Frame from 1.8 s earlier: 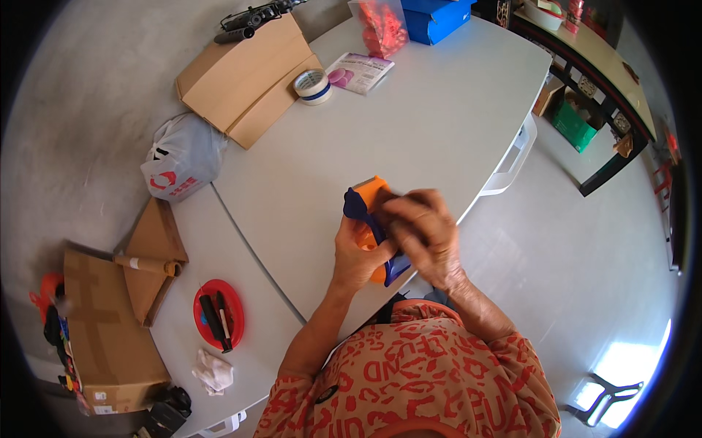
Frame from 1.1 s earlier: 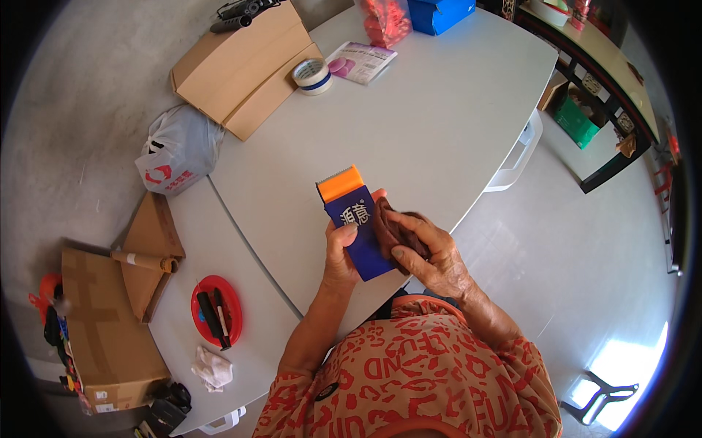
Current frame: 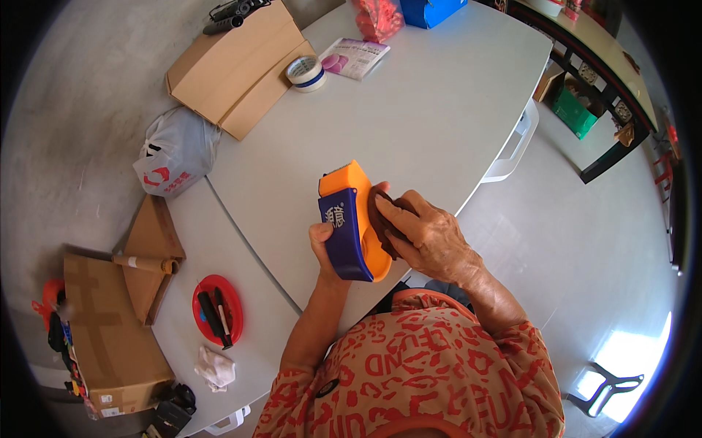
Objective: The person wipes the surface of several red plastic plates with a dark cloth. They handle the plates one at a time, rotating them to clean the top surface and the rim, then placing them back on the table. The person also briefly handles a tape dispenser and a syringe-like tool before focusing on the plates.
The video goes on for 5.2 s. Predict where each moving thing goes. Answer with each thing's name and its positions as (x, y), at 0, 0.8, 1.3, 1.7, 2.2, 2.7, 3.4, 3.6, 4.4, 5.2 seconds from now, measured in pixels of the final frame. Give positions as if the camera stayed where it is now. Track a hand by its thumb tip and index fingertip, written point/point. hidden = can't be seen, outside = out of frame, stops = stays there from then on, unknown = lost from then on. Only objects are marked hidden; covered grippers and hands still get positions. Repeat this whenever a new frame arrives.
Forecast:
blue and orange tape dispenser: (352, 222) (345, 217) (335, 208) (307, 191) (301, 127) (292, 114) (297, 104) stops
dark brown cloth: (385, 219) (400, 270) (371, 249) (401, 198) (419, 165) (419, 172) (424, 176) (424, 177) (427, 168) (373, 207)
black syringe-like pump and marker pen: (215, 316) (215, 316) (215, 316) (215, 316) (215, 316) (215, 316) (215, 316) (215, 316) (208, 304) (215, 302)
left hand: (326, 223)/(368, 181) (329, 215)/(368, 196) (322, 200)/(344, 189) (298, 175)/(301, 172) (307, 104)/(291, 125) (297, 92)/(289, 115) (327, 106)/(296, 111) (328, 112)/(289, 102) (226, 299)/(200, 303) (228, 305)/(214, 298)
right hand: (390, 231)/(379, 198) (399, 271)/(381, 259) (388, 268)/(370, 253) (405, 202)/(399, 181) (427, 167)/(420, 150) (430, 183)/(420, 165) (435, 179)/(423, 162) (434, 179)/(422, 162) (432, 158)/(424, 144) (385, 206)/(372, 187)

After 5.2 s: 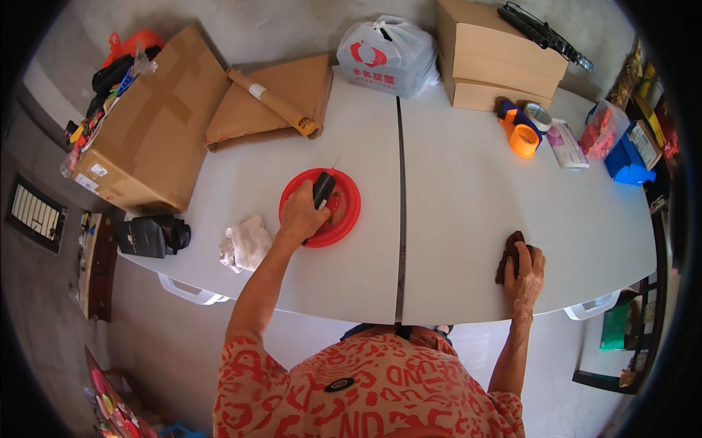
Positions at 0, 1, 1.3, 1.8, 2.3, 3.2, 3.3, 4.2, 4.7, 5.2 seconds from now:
dark brown cloth: (511, 256) (508, 258) (508, 258) (508, 258) (508, 258) (508, 258) (508, 258) (551, 242) (532, 233) (540, 245)
black syringe-like pump and marker pen: (320, 196) (301, 206) (323, 210) (367, 185) (463, 197) (464, 200) (460, 205) stops
red plate with gold and green wreath pattern: (322, 207) (357, 208) (385, 214) (479, 195) (565, 230) (562, 231) (561, 229) (518, 200) (551, 239) (542, 238)
red plate with gold Chinese character: hidden (351, 216) (378, 222) (388, 218) stops
left hand: (324, 208)/(315, 191) (319, 208)/(311, 205) (344, 212)/(336, 209) (393, 190)/(381, 183) (471, 210)/(457, 200) (488, 214)/(467, 178) (492, 204)/(474, 175) (491, 195)/(487, 178) (515, 220)/(518, 207) (513, 223)/(512, 205)
right hand: (512, 261)/(519, 243) (386, 197)/(396, 193) (419, 201)/(426, 202) (507, 197)/(507, 199) (574, 240)/(572, 246) (571, 236)/(569, 237) (570, 234)/(568, 234) (543, 240)/(557, 228) (515, 255)/(524, 240) (538, 257)/(547, 242)

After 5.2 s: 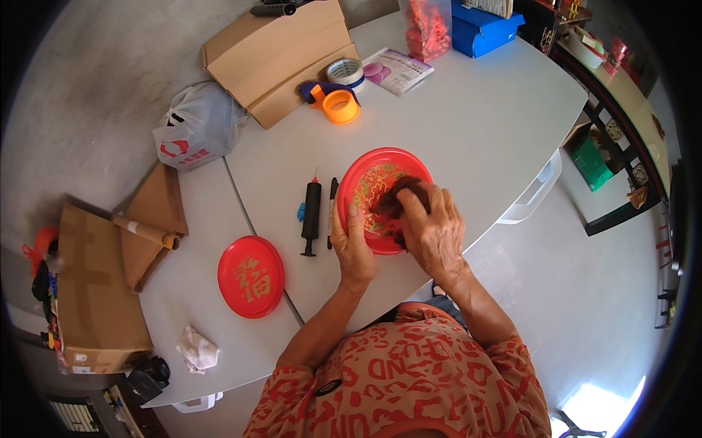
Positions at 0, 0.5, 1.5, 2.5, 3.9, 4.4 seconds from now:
dark brown cloth: (401, 200) (389, 186) (387, 221) (388, 255) (392, 220) (388, 218)
red plate with gold and green wreath pattern: (385, 200) (388, 208) (392, 213) (390, 215) (410, 229) (407, 232)
left hand: (350, 206)/(347, 186) (349, 213)/(351, 192) (344, 215)/(362, 199) (350, 218)/(361, 198) (364, 222)/(378, 203) (375, 231)/(378, 211)
right hand: (409, 211)/(405, 193) (402, 198)/(399, 168) (397, 238)/(387, 216) (402, 262)/(394, 244) (386, 228)/(383, 212) (388, 225)/(385, 210)

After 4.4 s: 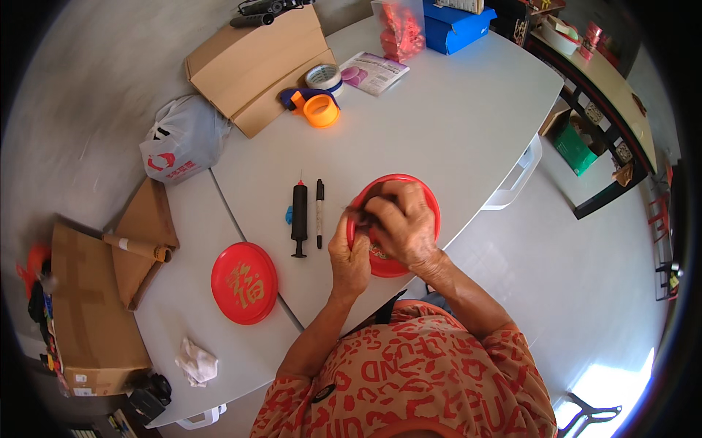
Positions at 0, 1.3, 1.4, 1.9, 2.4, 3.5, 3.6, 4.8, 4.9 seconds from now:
dark brown cloth: (374, 212) (403, 178) (408, 187) (366, 198) (375, 225) (375, 212) (375, 211) (409, 209) (409, 214)
red plate with gold and green wreath pattern: (394, 224) (380, 211) (383, 214) (385, 207) (365, 201) (402, 228) (403, 230) (379, 223) (377, 221)
left hand: (363, 227)/(364, 207) (359, 210)/(361, 200) (360, 215)/(363, 204) (359, 214)/(355, 190) (340, 208)/(342, 198) (376, 224)/(363, 194) (377, 226)/(365, 195) (362, 224)/(353, 200) (356, 223)/(345, 199)
right hand: (375, 219)/(370, 203) (406, 193)/(409, 167) (410, 202)/(416, 174) (369, 206)/(371, 178) (383, 240)/(383, 215) (382, 225)/(378, 201) (377, 225)/(369, 203) (406, 199)/(416, 178) (405, 203)/(414, 186)

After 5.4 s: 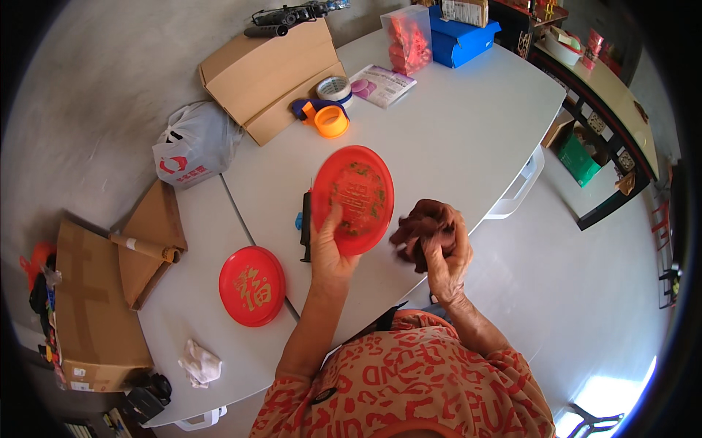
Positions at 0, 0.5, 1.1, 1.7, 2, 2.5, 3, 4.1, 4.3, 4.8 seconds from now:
dark brown cloth: (423, 233) (430, 186) (401, 193) (385, 201) (394, 197) (386, 199) (374, 228) (386, 219) (416, 210) (383, 224)
red plate with gold and green wreath pattern: (353, 200) (397, 233) (371, 222) (369, 229) (371, 220) (366, 224) (361, 213) (368, 233) (374, 228) (365, 235)
left hand: (339, 204)/(337, 188) (390, 235)/(397, 222) (386, 238)/(375, 211) (383, 240)/(371, 221) (382, 241)/(370, 224) (375, 248)/(358, 219) (361, 235)/(342, 205) (388, 246)/(377, 231) (381, 252)/(371, 240) (389, 252)/(383, 222)
right hand: (418, 239)/(422, 217) (432, 190)/(419, 162) (402, 174)/(400, 152) (386, 201)/(379, 181) (388, 193)/(383, 176) (385, 193)/(377, 177) (379, 239)/(374, 211) (386, 219)/(384, 203) (404, 195)/(404, 181) (383, 234)/(378, 221)

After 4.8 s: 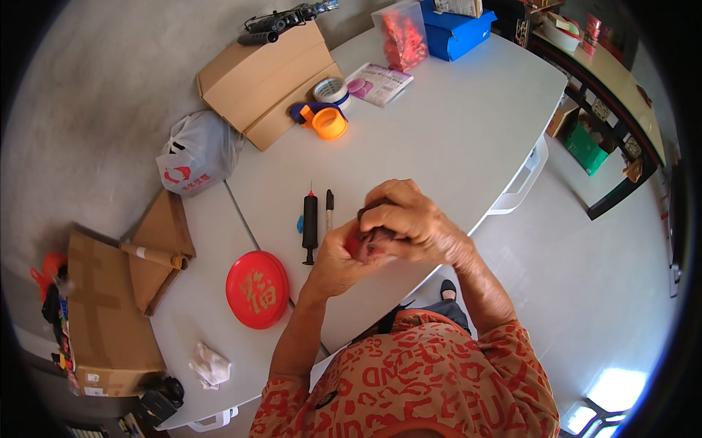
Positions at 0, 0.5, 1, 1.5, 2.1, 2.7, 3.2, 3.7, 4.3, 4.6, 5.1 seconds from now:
dark brown cloth: (377, 226) (411, 209) (396, 238) (400, 195) (366, 208) (383, 257) (387, 250) (389, 249) (419, 222) (385, 255) (383, 223)
red plate with gold and green wreath pattern: (362, 237) (365, 223) (348, 215) (364, 211) (366, 223) (372, 222) (363, 216) (349, 212) (355, 221) (370, 218) (385, 198)
left hand: (387, 253)/(380, 223) (369, 241)/(362, 224) (334, 223)/(326, 204) (316, 215)/(342, 191) (330, 219)/(366, 195) (340, 215)/(366, 205) (314, 210)/(344, 193) (304, 216)/(327, 193) (314, 219)/(333, 202) (332, 219)/(352, 210) (372, 244)/(378, 223)
right hand: (379, 236)/(372, 223) (407, 189)/(402, 176) (396, 236)/(409, 208) (403, 212)/(399, 188) (373, 231)/(354, 210) (391, 271)/(369, 264) (388, 261)/(379, 255) (395, 261)/(379, 252) (420, 224)/(413, 210) (393, 263)/(375, 256) (387, 241)/(375, 224)

